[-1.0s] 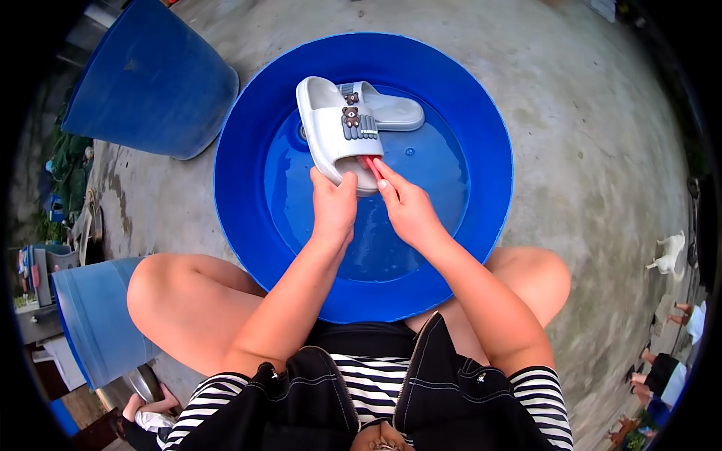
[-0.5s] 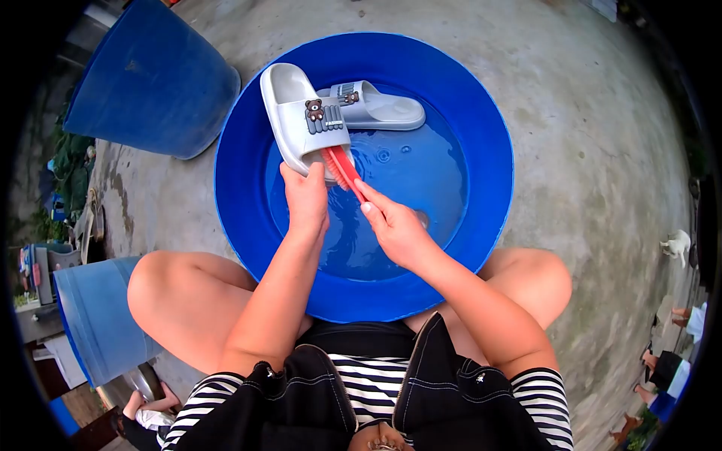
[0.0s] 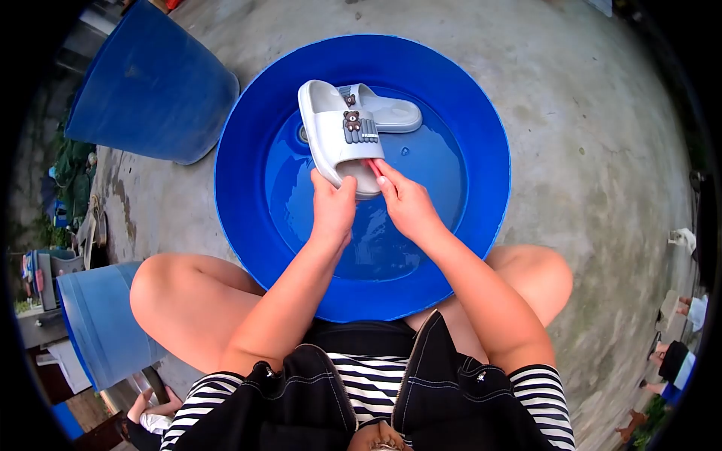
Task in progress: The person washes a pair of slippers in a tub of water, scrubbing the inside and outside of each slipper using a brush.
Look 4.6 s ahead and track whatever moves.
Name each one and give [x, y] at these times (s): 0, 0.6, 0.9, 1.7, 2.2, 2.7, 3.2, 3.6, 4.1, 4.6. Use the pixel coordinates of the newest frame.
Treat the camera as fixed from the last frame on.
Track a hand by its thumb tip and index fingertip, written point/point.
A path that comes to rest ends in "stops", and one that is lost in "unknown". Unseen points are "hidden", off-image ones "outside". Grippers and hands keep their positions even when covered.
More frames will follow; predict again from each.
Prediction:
white slipper with bear decoration: [341, 135] [305, 120] [336, 128] [346, 127] [363, 130] [347, 130] [365, 139] [328, 120] stops
red scrub brush: [373, 168] [347, 176] [372, 163] [368, 177] [376, 169] [367, 180] [374, 169] [387, 187] [366, 172] [366, 164]
left hand: [353, 175]/[334, 162] [324, 165]/[309, 153] [342, 167]/[337, 149] [342, 171]/[345, 148] [358, 173]/[365, 154] [348, 171]/[354, 154] [356, 177]/[361, 157] [329, 162]/[331, 142] [330, 162]/[322, 145] [332, 160]/[321, 147]
right hand: [379, 177]/[377, 160] [365, 204]/[361, 178] [383, 177]/[377, 162] [389, 204]/[379, 185] [386, 187]/[379, 169] [385, 205]/[374, 189] [384, 184]/[379, 165] [410, 204]/[399, 191] [382, 199]/[378, 182] [379, 186]/[377, 172]

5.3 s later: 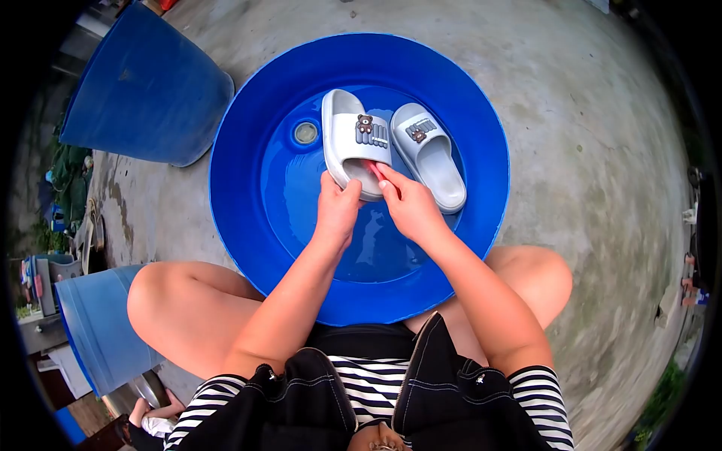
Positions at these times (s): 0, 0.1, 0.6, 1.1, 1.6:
white slipper with bear decoration: [357, 142] [339, 137] [354, 143] [348, 139] [348, 154]
red scrub brush: [377, 171] [362, 181] [367, 177] [361, 178] [362, 198]
left hand: [353, 179]/[349, 162] [338, 177]/[338, 160] [348, 177]/[353, 162] [345, 171]/[346, 154] [340, 192]/[329, 180]
right hand: [378, 183]/[377, 164] [371, 201]/[368, 182] [378, 191]/[371, 176] [369, 200]/[365, 178] [370, 223]/[367, 194]

